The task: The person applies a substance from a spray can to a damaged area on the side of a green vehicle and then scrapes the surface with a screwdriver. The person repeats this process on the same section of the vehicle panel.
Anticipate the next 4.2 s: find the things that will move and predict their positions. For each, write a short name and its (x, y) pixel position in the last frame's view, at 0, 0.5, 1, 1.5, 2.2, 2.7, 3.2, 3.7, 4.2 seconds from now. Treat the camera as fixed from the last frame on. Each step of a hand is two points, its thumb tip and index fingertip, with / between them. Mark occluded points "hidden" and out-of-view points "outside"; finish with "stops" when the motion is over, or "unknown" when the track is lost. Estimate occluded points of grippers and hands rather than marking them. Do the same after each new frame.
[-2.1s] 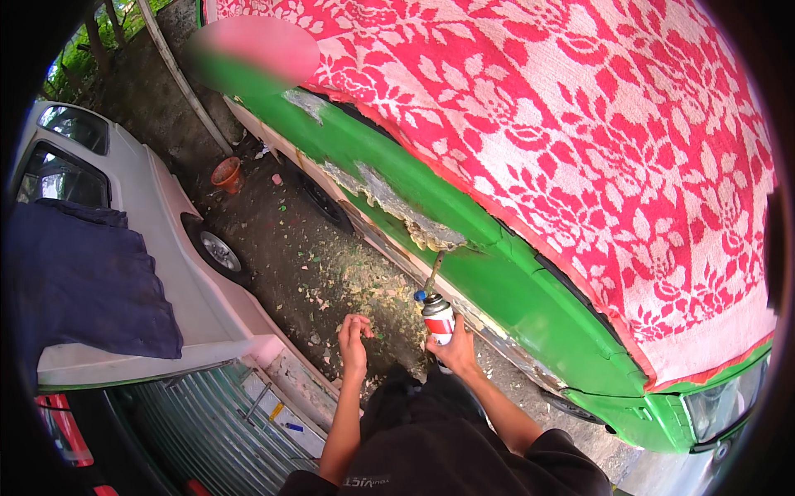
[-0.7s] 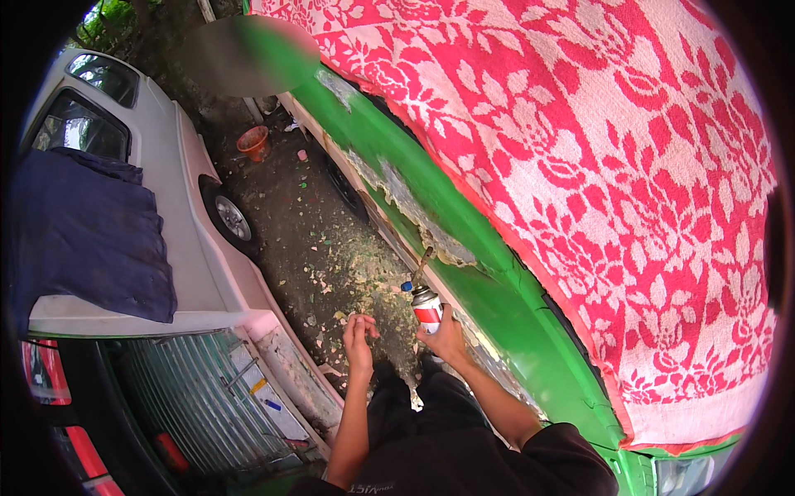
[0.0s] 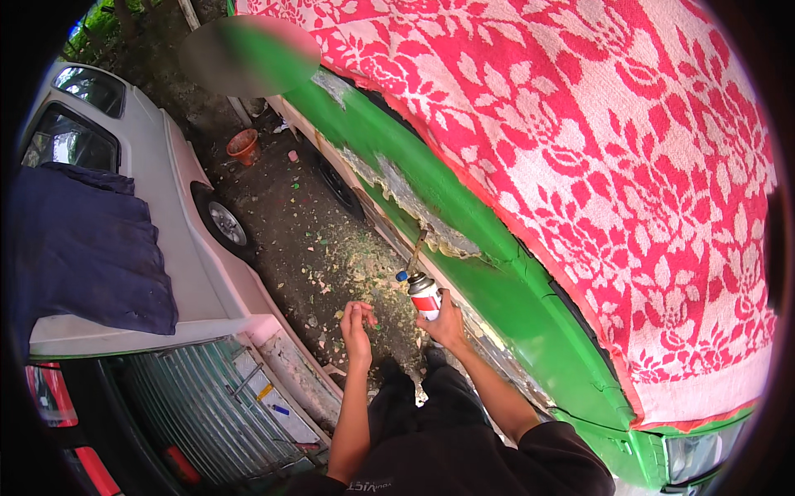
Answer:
red and white spray can with torch nozzle: (425, 298) (417, 293) (415, 291) (411, 288) (394, 302) stops
left hand: (356, 304)/(369, 309) (348, 300)/(361, 305) (343, 298)/(356, 305) (345, 300)/(355, 303) (400, 282)/(395, 273) (420, 296)/(407, 278) (415, 290)/(398, 270) stops
right hand: (418, 317)/(441, 292) (407, 311)/(434, 288) (403, 308)/(428, 288) (399, 307)/(428, 285) (410, 307)/(418, 289) (451, 319)/(453, 305) (449, 328)/(448, 318) (452, 329)/(447, 320) (446, 329)/(442, 323)

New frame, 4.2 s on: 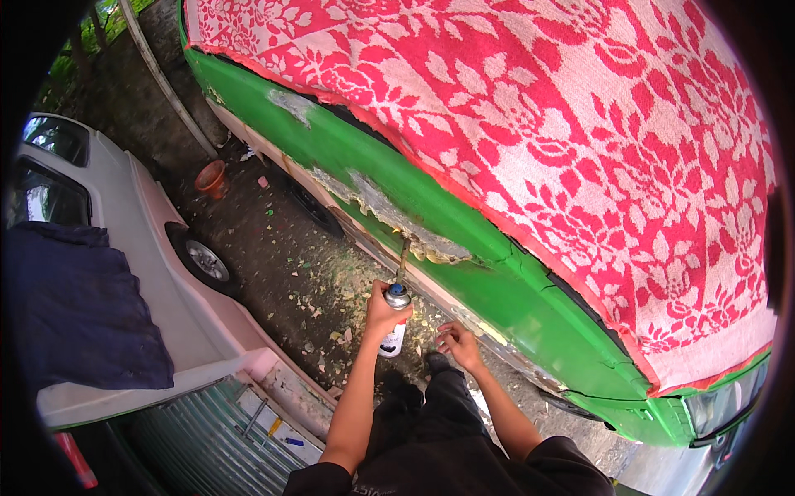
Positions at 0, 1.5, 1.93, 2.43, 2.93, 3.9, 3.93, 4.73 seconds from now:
red and white spray can with torch nozzle: (394, 319) (393, 324) (391, 318) (382, 311) (376, 309) (391, 328) (392, 332) (404, 334)
left hand: (411, 305)/(389, 290) (411, 312)/(390, 295) (411, 306)/(388, 290) (399, 298)/(379, 282) (394, 294)/(372, 282) (411, 319)/(391, 300) (411, 322)/(392, 303) (423, 324)/(404, 306)
right hand: (446, 336)/(441, 330) (442, 336)/(436, 331) (444, 337)/(437, 332) (444, 337)/(438, 332) (438, 339)/(431, 334) (438, 349)/(432, 345) (439, 350)/(432, 346) (450, 355)/(444, 350)

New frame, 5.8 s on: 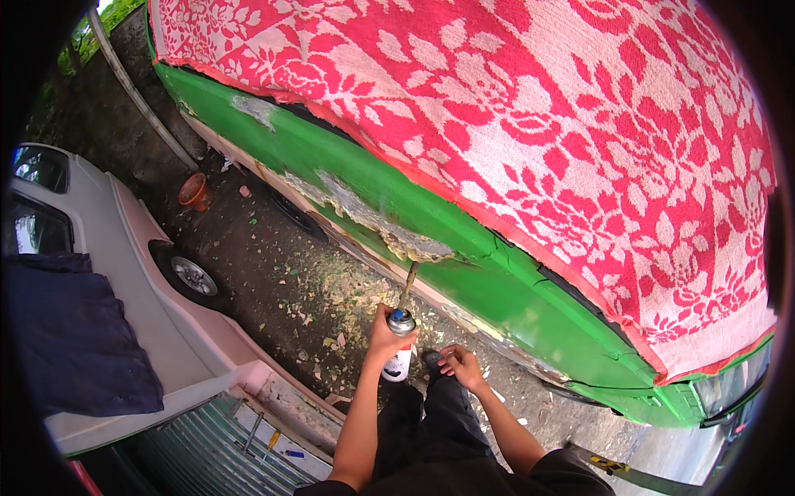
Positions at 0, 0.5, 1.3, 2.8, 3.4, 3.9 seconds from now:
red and white spray can with torch nozzle: (397, 343) (395, 338) (393, 339) (395, 341) (387, 335) (385, 333)
left hand: (417, 332)/(396, 315) (413, 326)/(392, 312) (411, 326)/(390, 312) (413, 327)/(392, 312) (400, 320)/(381, 305) (398, 318)/(378, 304)
right hand: (449, 358)/(442, 353) (447, 356)/(440, 352) (446, 354)/(439, 350) (446, 355)/(440, 351) (442, 358)/(436, 355) (437, 313)/(433, 304)

